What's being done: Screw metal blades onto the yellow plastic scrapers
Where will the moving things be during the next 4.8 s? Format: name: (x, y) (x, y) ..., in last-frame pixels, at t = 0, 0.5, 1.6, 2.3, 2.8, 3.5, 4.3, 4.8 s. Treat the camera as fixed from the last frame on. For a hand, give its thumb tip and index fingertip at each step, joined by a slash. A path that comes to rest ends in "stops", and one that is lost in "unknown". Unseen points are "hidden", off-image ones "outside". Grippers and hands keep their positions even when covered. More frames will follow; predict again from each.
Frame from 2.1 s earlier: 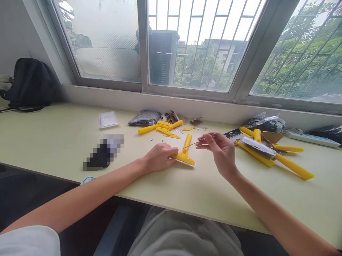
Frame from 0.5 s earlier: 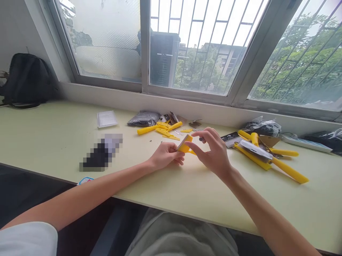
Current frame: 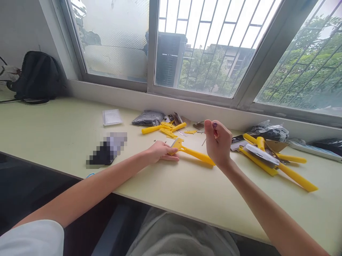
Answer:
yellow plastic scraper with blade: (191, 152) (199, 161) (188, 155) stops
small screwdriver: (211, 133) (172, 133) (190, 145) stops
left hand: (179, 150)/(176, 152) (175, 156)/(176, 156) stops
right hand: (208, 122)/(209, 137) (170, 122)/(173, 131) (194, 137)/(192, 146) (195, 137)/(193, 146) (192, 138)/(190, 147) (195, 138)/(192, 145) (195, 137)/(193, 146) (194, 138)/(192, 147)

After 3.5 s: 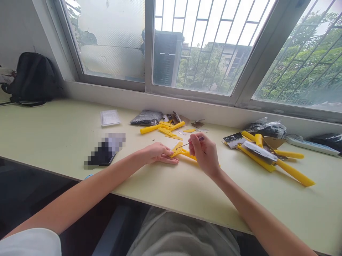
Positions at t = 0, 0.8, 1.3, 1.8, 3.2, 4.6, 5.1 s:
small screwdriver: (190, 143) (191, 144) (190, 145) (189, 146) (188, 151) (185, 150) (177, 141)
right hand: (193, 136)/(190, 143) (193, 136)/(191, 144) (192, 137)/(190, 146) (191, 137)/(190, 146) (189, 148)/(187, 152) (184, 145)/(184, 151) (180, 125)/(172, 128)

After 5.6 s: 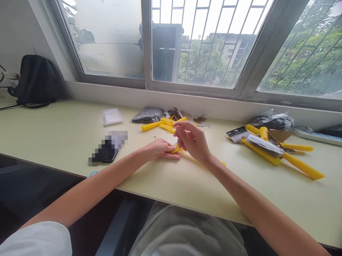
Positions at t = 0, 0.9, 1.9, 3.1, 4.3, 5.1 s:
yellow plastic scraper with blade: (182, 149) (187, 141) (192, 139) (192, 129) (194, 131) (195, 132)
small screwdriver: (178, 139) (195, 144) (184, 158) (202, 147) stops
left hand: (178, 149)/(176, 150) (180, 143)/(178, 146) (180, 143)/(180, 142) (189, 139)/(185, 140) (190, 144)/(188, 142) (190, 144)/(188, 140)
right hand: (178, 129)/(174, 128) (182, 144)/(189, 148) (183, 157)/(182, 163) (202, 148)/(206, 151) (198, 149)/(206, 155) (203, 148)/(203, 153)

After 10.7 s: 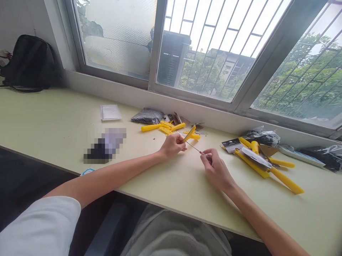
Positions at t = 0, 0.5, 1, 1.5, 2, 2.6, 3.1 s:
yellow plastic scraper with blade: (191, 135) (192, 134) (191, 135) (196, 132) (205, 128) (210, 132) (199, 132)
small screwdriver: (201, 152) (198, 154) (200, 155) (202, 154) (204, 156) (206, 160) (202, 154)
left hand: (188, 145)/(183, 144) (186, 144)/(183, 144) (188, 146)/(182, 146) (191, 145)/(183, 147) (194, 147)/(184, 149) (195, 149)/(185, 153) (192, 141)/(182, 144)
right hand: (201, 154)/(203, 156) (199, 155)/(198, 159) (201, 156)/(201, 162) (205, 153)/(203, 162) (207, 157)/(209, 168) (208, 161)/(214, 174) (203, 151)/(208, 164)

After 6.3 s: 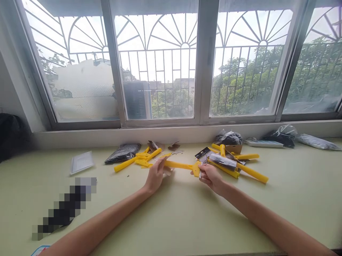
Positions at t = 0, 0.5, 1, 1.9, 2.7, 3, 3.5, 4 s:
yellow plastic scraper with blade: (183, 166) (174, 164) (179, 164) (175, 180) (204, 160) (214, 153) stops
small screwdriver: (206, 164) hidden hidden (196, 166) hidden hidden (192, 171) (194, 168)
printed cardboard blade sleeve: (167, 169) (190, 170) (196, 168) (189, 180) (216, 161) (226, 154) stops
yellow plastic scraper handle: (152, 155) (152, 155) (152, 155) (152, 155) (152, 155) (152, 155) (152, 157) (160, 154)
left hand: (165, 161)/(169, 158) (182, 175)/(191, 164) (180, 172)/(182, 164) (181, 181)/(181, 173) (178, 180)/(180, 169) (166, 170)/(167, 164) (152, 163)/(148, 158) (161, 162)/(156, 155)
right hand: (196, 163)/(200, 166) (192, 171)/(195, 170) (197, 168)/(200, 166) (189, 173)/(197, 176) unknown

